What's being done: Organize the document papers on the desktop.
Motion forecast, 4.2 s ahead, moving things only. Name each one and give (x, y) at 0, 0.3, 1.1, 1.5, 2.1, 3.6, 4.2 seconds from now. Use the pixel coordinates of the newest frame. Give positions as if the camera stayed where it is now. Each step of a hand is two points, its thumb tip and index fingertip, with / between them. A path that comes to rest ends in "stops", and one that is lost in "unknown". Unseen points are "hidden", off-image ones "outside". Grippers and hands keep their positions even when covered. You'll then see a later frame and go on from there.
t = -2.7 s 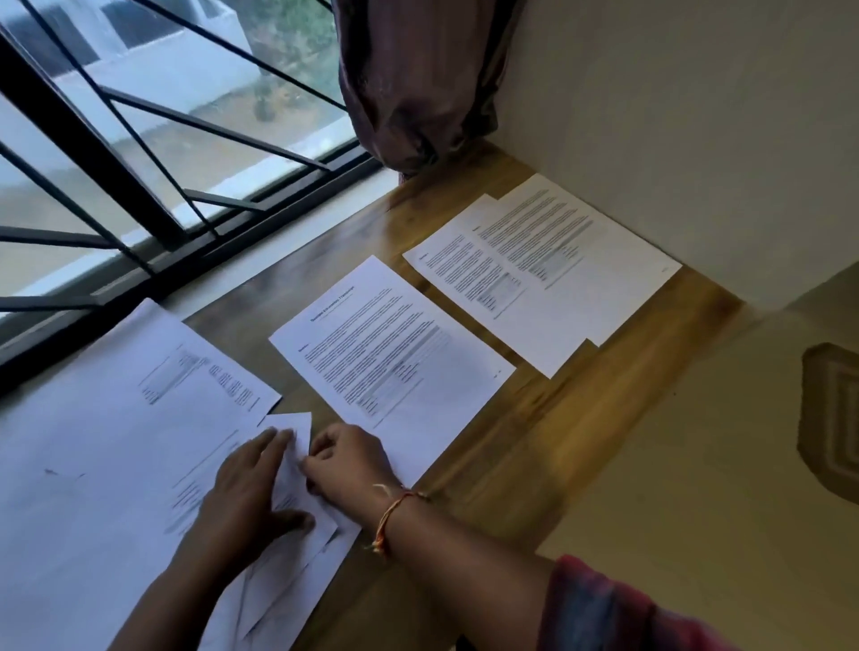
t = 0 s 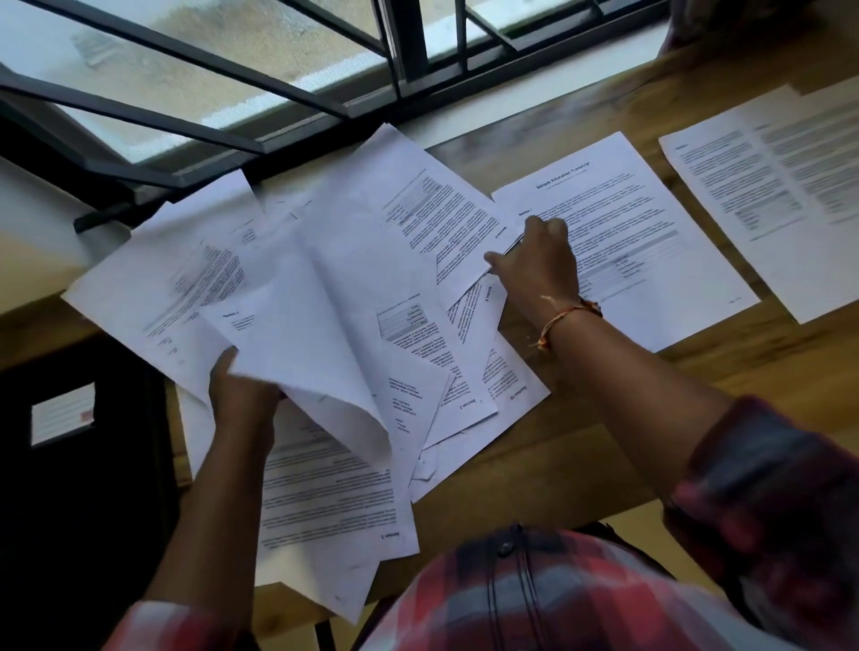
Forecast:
printed sheet with text and table: (302, 349) (356, 349) (365, 387) (229, 366) (302, 361) (215, 403) (215, 403)
printed sheet with text and table: (403, 228) (408, 214) (264, 119) (341, 312) (425, 276) (387, 388) (357, 412)
left hand: (273, 345)/(274, 338) (288, 347)/(277, 356) (270, 339)/(253, 332) (237, 386)/(275, 369) (255, 426)/(239, 408) (344, 400)/(295, 381) (355, 416)/(317, 375)
right hand: (487, 254)/(525, 234) (479, 249)/(519, 227) (444, 126)/(450, 129) (434, 297)/(427, 310) (519, 271)/(503, 285) (450, 306)/(448, 317) (358, 313)/(325, 277)

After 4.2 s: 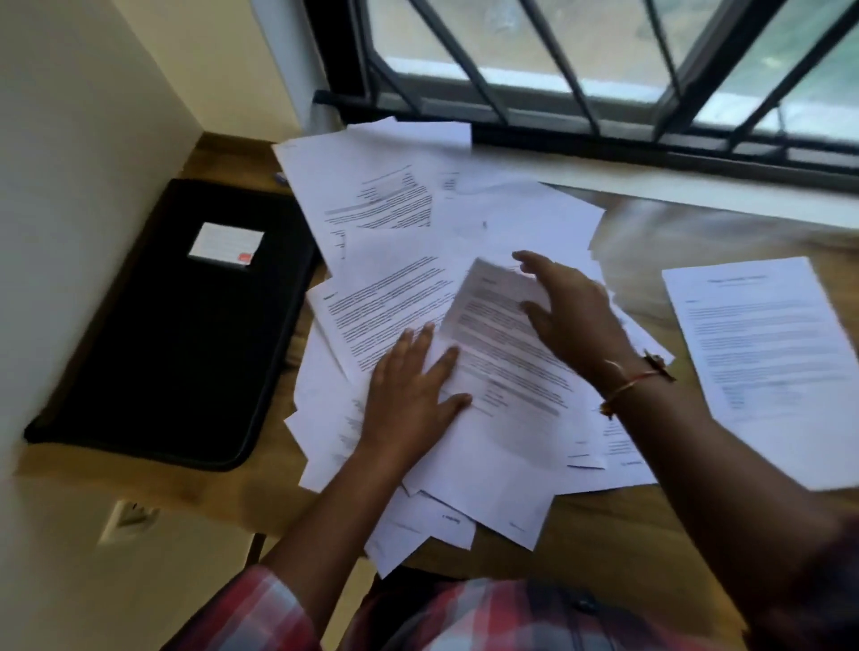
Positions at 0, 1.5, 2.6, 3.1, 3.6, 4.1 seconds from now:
Sample Education Transcript title sheet: (765, 362) outside (755, 409) (616, 385) (556, 377) (493, 368)
printed sheet with text and table: (503, 396) (619, 375) (555, 373) (458, 378) (430, 362) (394, 410)
left hand: (467, 395)/(451, 340) (757, 395)/(739, 384) (562, 381)/(547, 371) (438, 371)/(383, 354) (409, 356)/(403, 358) (405, 369)/(414, 364)
right hand: (527, 308)/(518, 261) (826, 443)/(853, 418) (744, 383)/(734, 375) (648, 369)/(641, 364) (614, 370)/(607, 366) (562, 364)/(567, 340)

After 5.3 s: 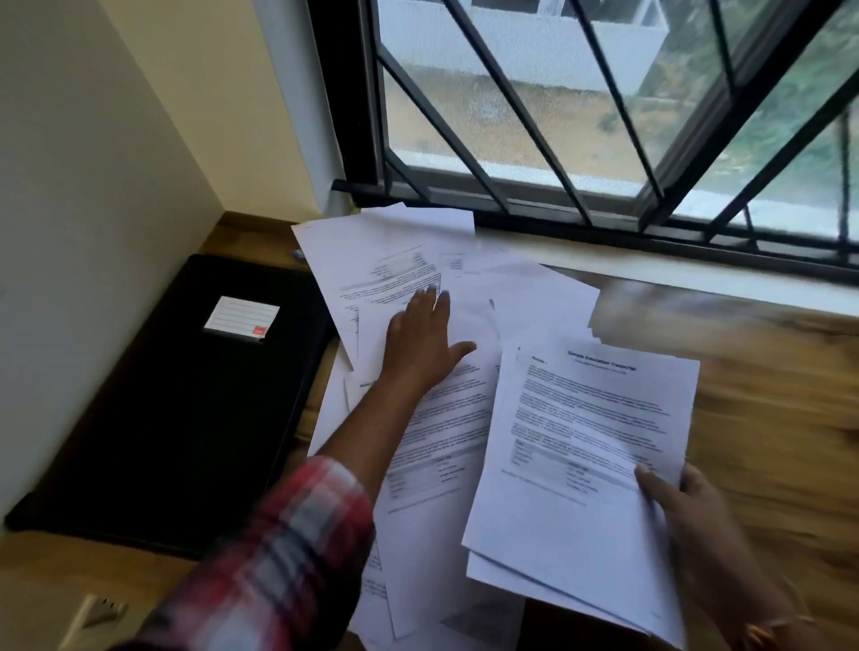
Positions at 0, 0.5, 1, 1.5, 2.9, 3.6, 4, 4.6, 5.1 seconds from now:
Sample Education Transcript title sheet: (584, 472) (551, 463) (565, 463) (616, 411) (555, 470) (733, 404) outside outside (702, 459)
printed sheet with text and table: hidden hidden hidden (400, 159) (409, 407) (593, 308) (763, 534) (779, 498) (803, 434)
left hand: (472, 340)/(441, 291) (470, 300)/(437, 284) (472, 299)/(462, 287) (324, 201)/(310, 191) (407, 385)/(377, 343) (603, 385)/(614, 400) (748, 460)/(725, 449) (768, 443)/(736, 423) (617, 449)/(606, 426)
right hand: (635, 468)/(631, 454) (604, 452)/(598, 440) (616, 452)/(608, 442) (655, 429)/(640, 407) (606, 477)/(605, 462) (822, 438)/(812, 417) outside outside (764, 440)/(739, 424)

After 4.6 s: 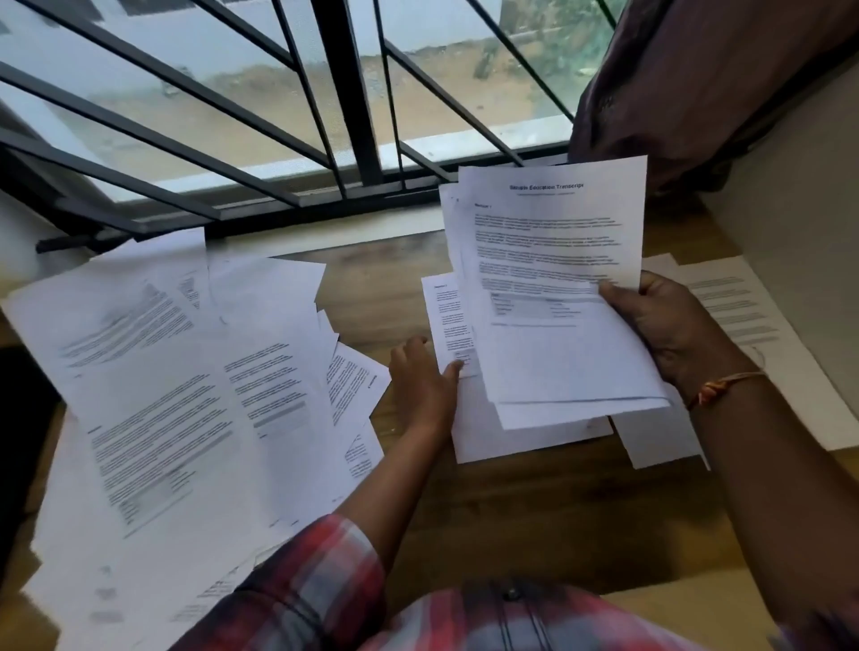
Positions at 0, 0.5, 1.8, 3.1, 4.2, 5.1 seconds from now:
Sample Education Transcript title sheet: (560, 279) (355, 395) (64, 511) (66, 496) (23, 521) (89, 493)
printed sheet with text and table: (483, 396) (528, 332) stops
printed sheet with section heading: (275, 409) (275, 409) (260, 420) (157, 340) (149, 443) (192, 433)
left hand: (451, 354)/(430, 346) (266, 415)/(278, 395) (1, 538)/(16, 517) (11, 508)/(6, 479) outside/(23, 483) outside/(24, 472)
right hand: (596, 285)/(590, 278) (399, 361)/(391, 352) (263, 411)/(298, 368) (210, 279)/(213, 277) (190, 377)/(198, 374) (183, 389)/(182, 397)

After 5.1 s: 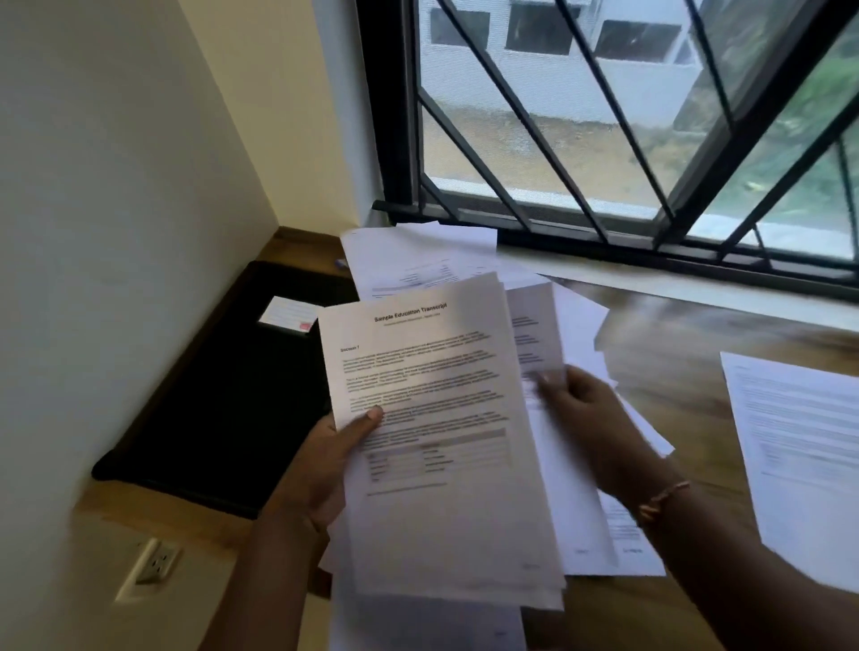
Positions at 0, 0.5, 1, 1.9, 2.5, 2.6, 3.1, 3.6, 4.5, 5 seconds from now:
Sample Education Transcript title sheet: (436, 436) (468, 428) (625, 424) (752, 460) (719, 469) (715, 471) (536, 511) (291, 513) (281, 479) (316, 490)
printed sheet with text and table: (427, 624) (427, 624) (427, 624) (427, 624) (427, 624) (427, 624) (427, 624) (427, 624) (422, 520) (455, 510)
printed sheet with section heading: (557, 423) (651, 399) (757, 373) outside outside (838, 475) hidden hidden hidden hidden
left hand: (377, 414)/(384, 394) (436, 402)/(427, 388) (599, 392)/(578, 380) (731, 440)/(721, 427) (685, 448)/(690, 436) (660, 448)/(654, 431) (463, 504)/(443, 459) (235, 507)/(225, 464) (231, 495)/(226, 456) (264, 495)/(260, 458)
right hand: (539, 377)/(527, 383) (569, 388)/(550, 388) (745, 419)/(722, 413) outside outside/(849, 454) (852, 449)/(808, 442) (577, 438)/(559, 446) (470, 454)/(510, 425) (450, 460)/(482, 417) (469, 437)/(501, 403)

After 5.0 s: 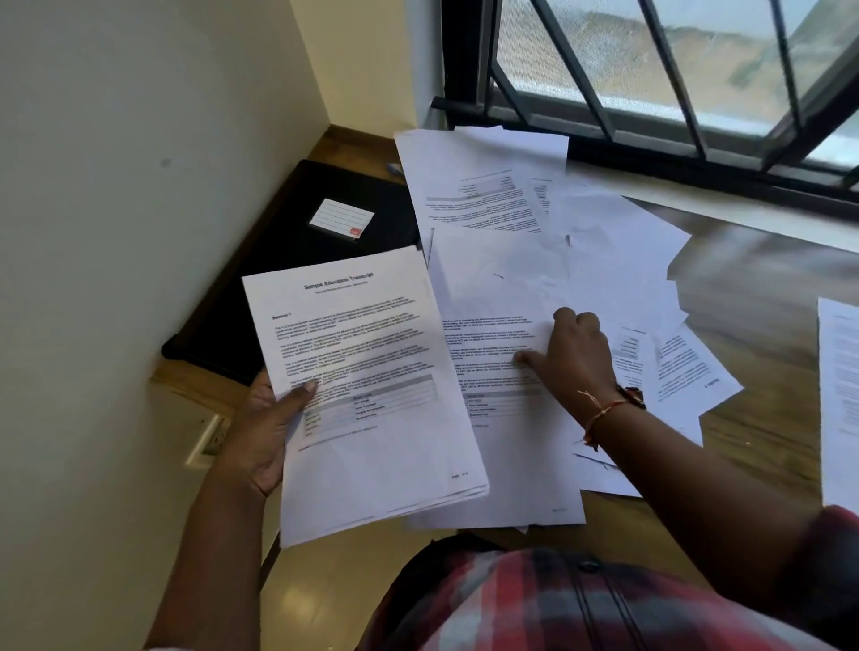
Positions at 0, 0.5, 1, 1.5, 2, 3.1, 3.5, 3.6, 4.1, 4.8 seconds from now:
Sample Education Transcript title sheet: (365, 389) (399, 387) (432, 388) (473, 356) (553, 371) (599, 303) (704, 337) (740, 369) (771, 410) (848, 425)
printed sheet with text and table: (510, 416) (531, 409) (541, 340) (612, 369) (665, 410) hidden hidden hidden hidden hidden
printed sheet with text and table: (840, 396) (840, 396) (840, 396) (840, 396) (840, 396) (840, 396) (840, 396) (840, 396) (793, 410) (784, 514)
left hand: (317, 386)/(314, 353) (351, 385)/(349, 357) (379, 381)/(379, 360) (411, 336)/(425, 332) (487, 323)/(497, 326) (544, 310)/(546, 286) (657, 337)/(661, 318) (686, 358)/(691, 338) (736, 403)/(728, 380) (808, 416)/(796, 393)
right hand: (518, 358)/(556, 328) (513, 364)/(553, 338) (565, 295)/(557, 297) (617, 291)/(593, 285) (694, 294)/(635, 287) (689, 327)/(687, 309) outside outside outside outside

